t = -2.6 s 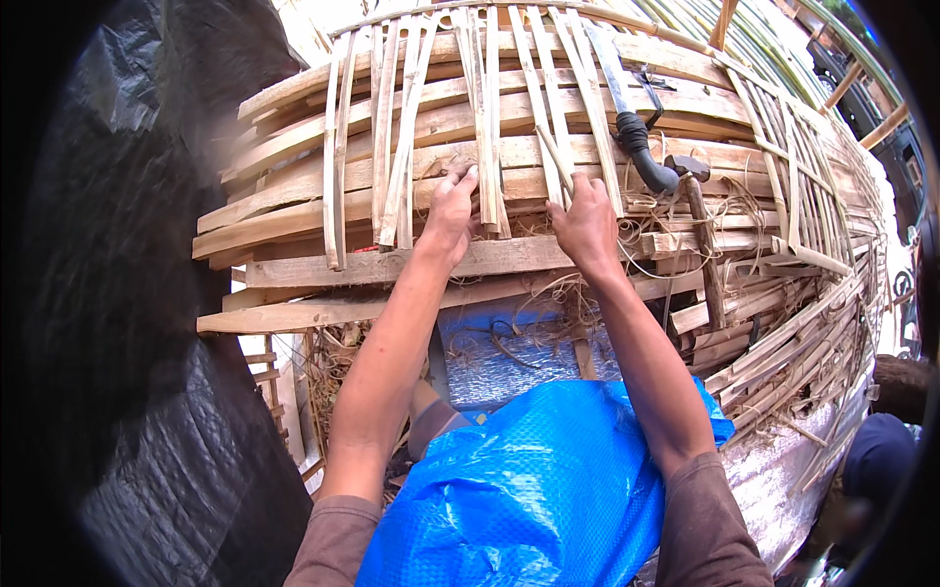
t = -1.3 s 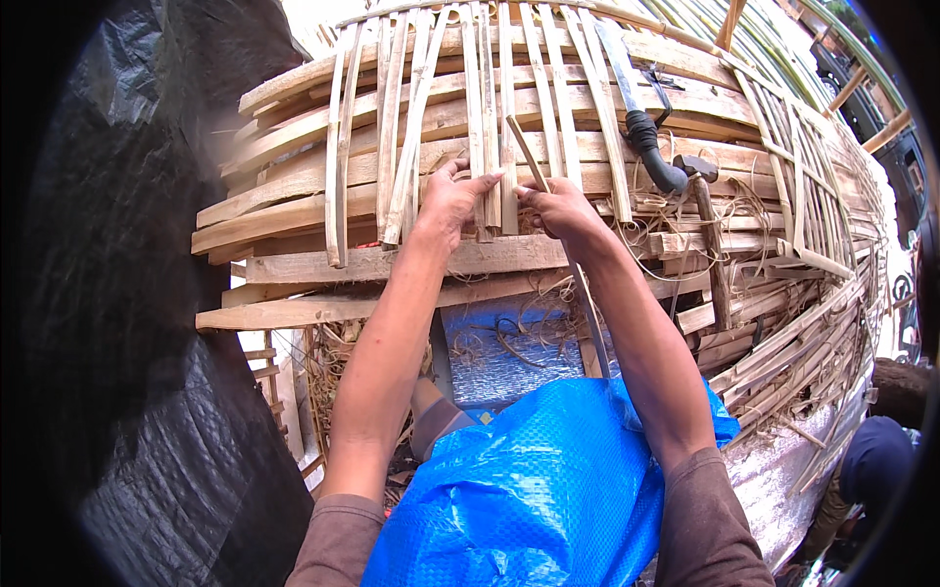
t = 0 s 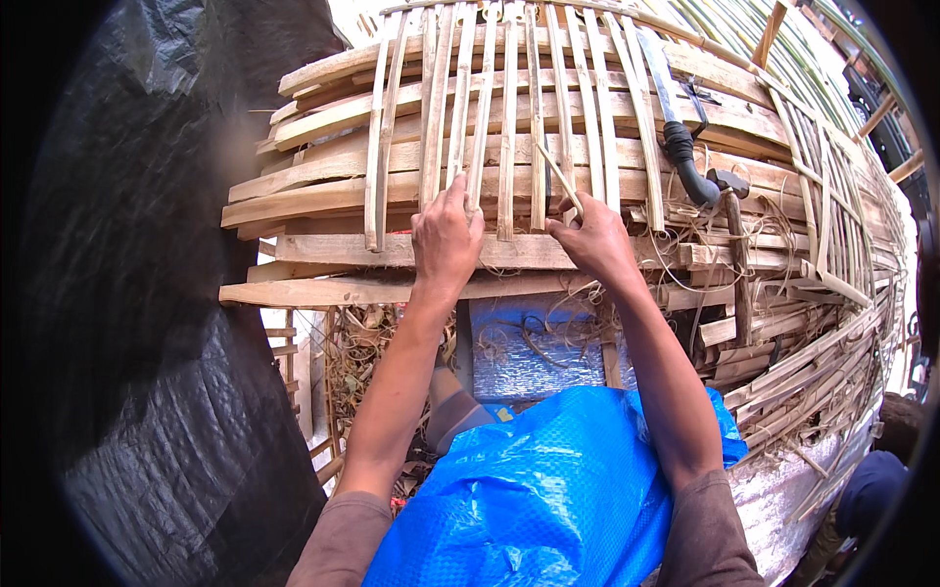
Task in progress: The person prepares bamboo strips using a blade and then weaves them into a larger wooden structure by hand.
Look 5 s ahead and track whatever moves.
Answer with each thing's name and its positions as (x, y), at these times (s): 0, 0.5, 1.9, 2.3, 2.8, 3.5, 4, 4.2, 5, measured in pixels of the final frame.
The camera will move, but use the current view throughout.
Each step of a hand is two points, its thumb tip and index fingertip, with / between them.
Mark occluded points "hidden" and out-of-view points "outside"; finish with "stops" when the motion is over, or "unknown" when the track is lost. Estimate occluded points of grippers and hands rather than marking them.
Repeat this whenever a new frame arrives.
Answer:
greenish bamboo strip: (599, 242) (593, 256) (565, 262) (503, 204) (505, 194) (511, 196) (510, 198) (509, 198) (518, 204)
left hand: (476, 212)/(458, 175) (456, 210)/(430, 186) (383, 218)/(381, 215) (335, 213)/(349, 216) (353, 195)/(350, 215) (350, 201)/(364, 219) (348, 206)/(365, 217) (348, 204)/(366, 216) (354, 227)/(351, 225)
right hand: (552, 226)/(571, 213) (544, 240)/(561, 227) (487, 234)/(493, 222) (521, 215)/(511, 186) (649, 215)/(671, 192) (649, 216)/(672, 199) (642, 217)/(665, 207) (629, 219)/(652, 206) (639, 223)/(659, 209)

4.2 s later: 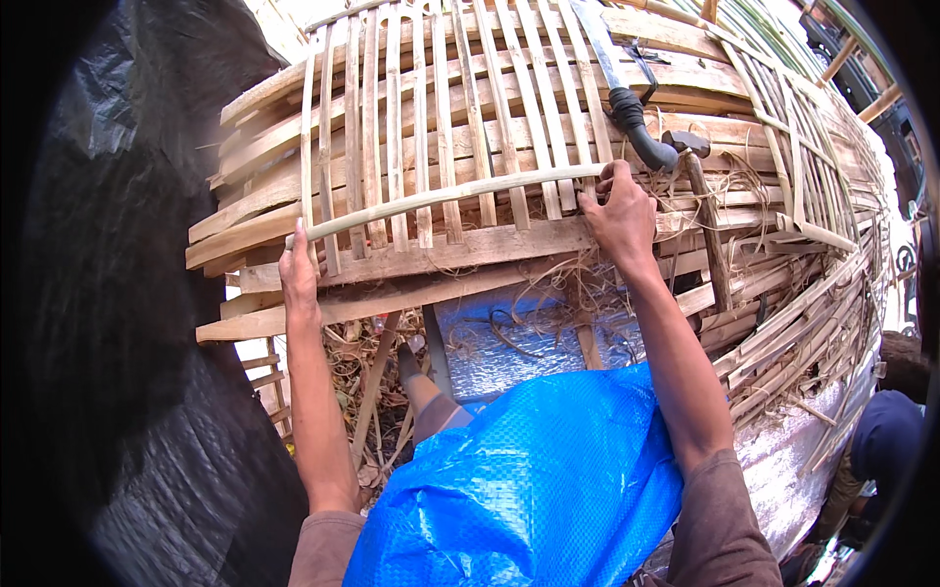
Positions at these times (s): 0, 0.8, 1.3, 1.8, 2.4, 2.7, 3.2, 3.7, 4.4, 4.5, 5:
greenish bamboo strip: (455, 192) (466, 197) (468, 195) (466, 196) (467, 196) (465, 197) (466, 197) (464, 193) (454, 156) stops
bamboo slat panel: (444, 103) (446, 102) (445, 100) (444, 102) (445, 102) (444, 103) (445, 102) (442, 101) (439, 74) stops
left hand: (297, 225)/(318, 232) (307, 246)/(305, 245) (318, 250)/(313, 243) (320, 249)/(313, 244) (307, 262)/(313, 249) (310, 267)/(317, 251) (347, 264)/(340, 247) (350, 244)/(336, 234) (351, 202)/(342, 198) (350, 204)/(340, 201) (424, 210)/(414, 169)
right hand: (585, 195)/(609, 178) (596, 197)/(616, 180) (589, 207)/(609, 199) (590, 208)/(609, 199) (590, 209)/(609, 195) (591, 210)/(609, 195) (593, 212)/(616, 183) (595, 208)/(613, 180) (592, 169)/(607, 151) (592, 172)/(606, 154) (554, 178)/(560, 130)

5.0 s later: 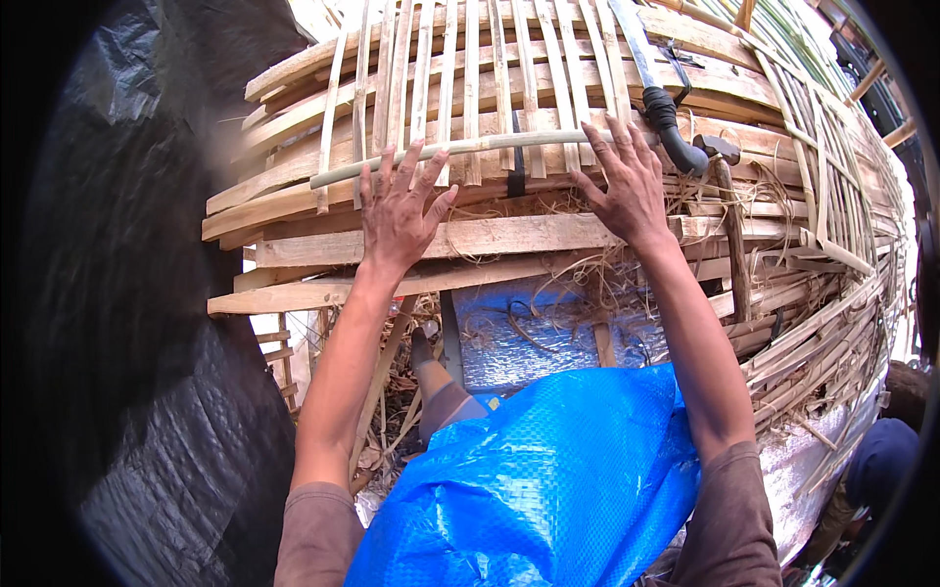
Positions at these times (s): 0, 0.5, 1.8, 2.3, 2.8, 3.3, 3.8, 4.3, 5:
greenish bamboo strip: (479, 144) (472, 147) (463, 128) (472, 129) (474, 130) (462, 138) (430, 169) (425, 133) (438, 123)
bamboo slat panel: (472, 63) (468, 67) (469, 59) (470, 54) (470, 54) (464, 59) (412, 73) (401, 60) (409, 57)
left hand: (448, 196)/(441, 154) (437, 196)/(425, 150) (448, 179)/(418, 127) (452, 182)/(420, 127) (381, 121)/(348, 96) (322, 116)/(314, 108) (270, 174)/(262, 160) (289, 139)/(279, 129) (363, 140)/(348, 113)
right hand: (582, 172)/(590, 125) (589, 178)/(590, 127) (613, 145)/(608, 114) (615, 146)/(606, 116) (610, 116)/(624, 93) (605, 91)/(618, 66) (554, 87)/(556, 65) (552, 62)/(556, 45) (575, 106)/(601, 88)

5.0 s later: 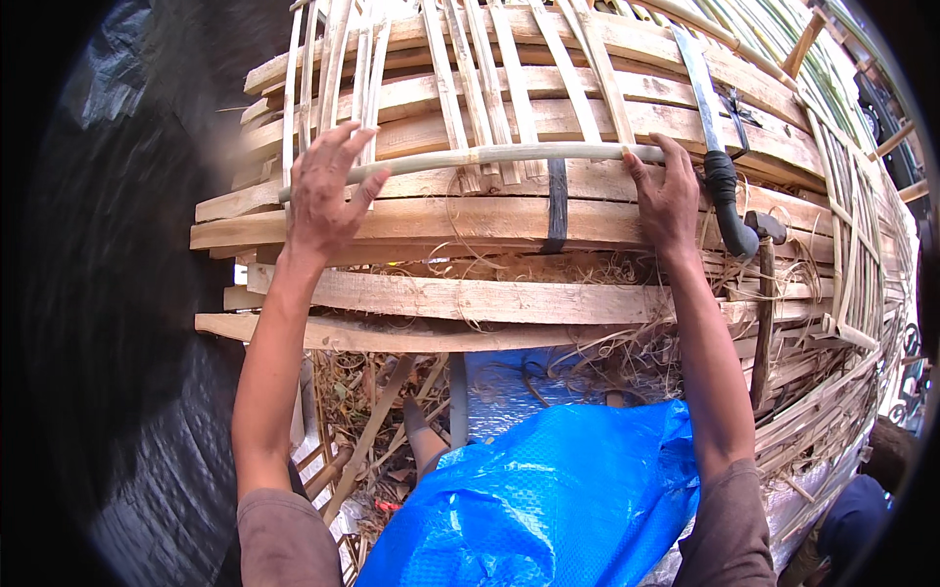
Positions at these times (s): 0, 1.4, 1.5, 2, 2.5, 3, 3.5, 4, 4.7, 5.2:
greenish bamboo strip: (470, 156) (461, 146) (456, 145) (440, 122) (442, 130) (446, 133) (468, 135) (491, 148) (461, 157) (457, 160)
bamboo slat panel: (444, 68) (442, 52) (444, 50) (443, 54) (447, 51) (452, 50) (452, 49) (446, 48) stops
left hand: (377, 165)/(361, 128) (373, 182)/(368, 160) (371, 181)/(367, 159) (354, 184)/(348, 166) (357, 188)/(351, 170) (362, 185)/(356, 165) (387, 179)/(382, 157) (425, 171)/(436, 147) (375, 175)/(388, 149) (477, 186)/(488, 151)
right hand: (630, 157)/(659, 137) (613, 165)/(629, 143) (613, 166)/(629, 143) (615, 159)/(631, 150) (627, 160)/(634, 142) (609, 171)/(621, 146) (587, 191)/(581, 156) (626, 160)/(647, 125) (623, 164)/(631, 140) (621, 165)/(629, 140)

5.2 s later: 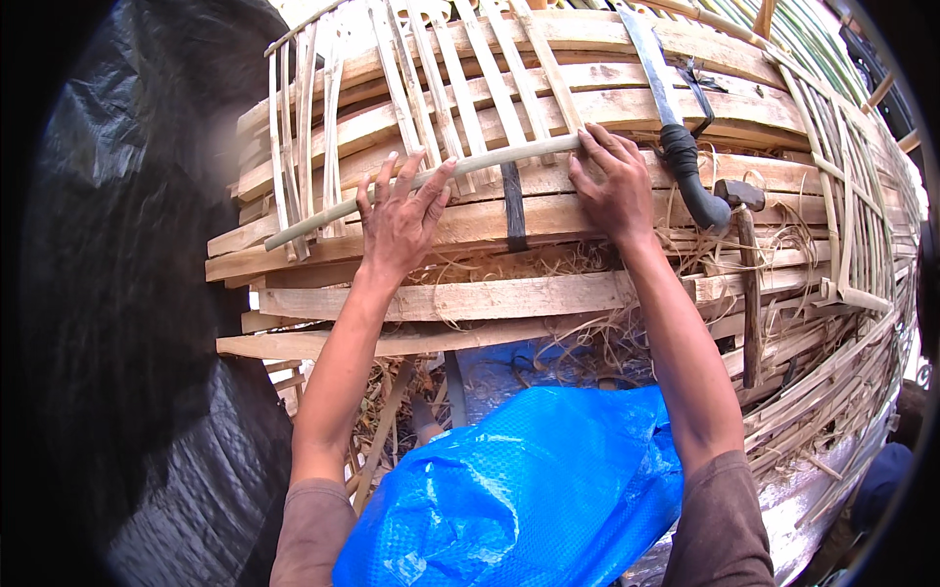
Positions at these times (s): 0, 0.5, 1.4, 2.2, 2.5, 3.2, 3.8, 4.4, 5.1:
left hand: (445, 198)/(451, 165) (443, 205)/(418, 167) (351, 238)/(318, 240) (367, 249)/(358, 235) (340, 253)/(307, 240) (358, 236)/(340, 234) (338, 256)/(317, 242) (314, 259)/(307, 237) (314, 261)/(299, 242)

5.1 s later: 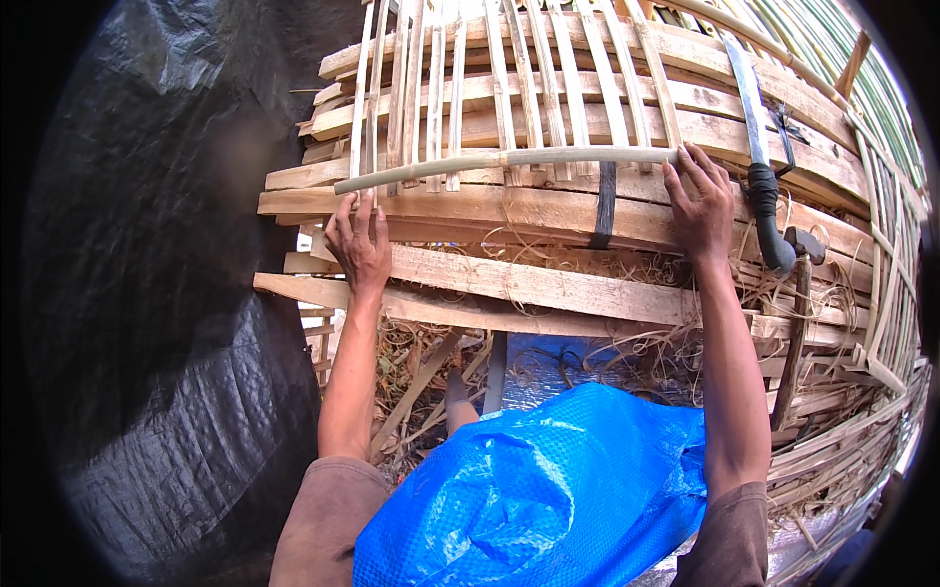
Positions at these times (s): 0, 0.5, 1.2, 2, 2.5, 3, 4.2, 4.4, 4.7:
left hand: (380, 215)/(369, 192) (400, 211)/(374, 179) (445, 203)/(430, 161) (470, 208)/(440, 164) (471, 204)/(446, 165) (470, 204)/(448, 164) (469, 207)/(455, 167) (468, 205)/(453, 177) (468, 205)/(456, 180)

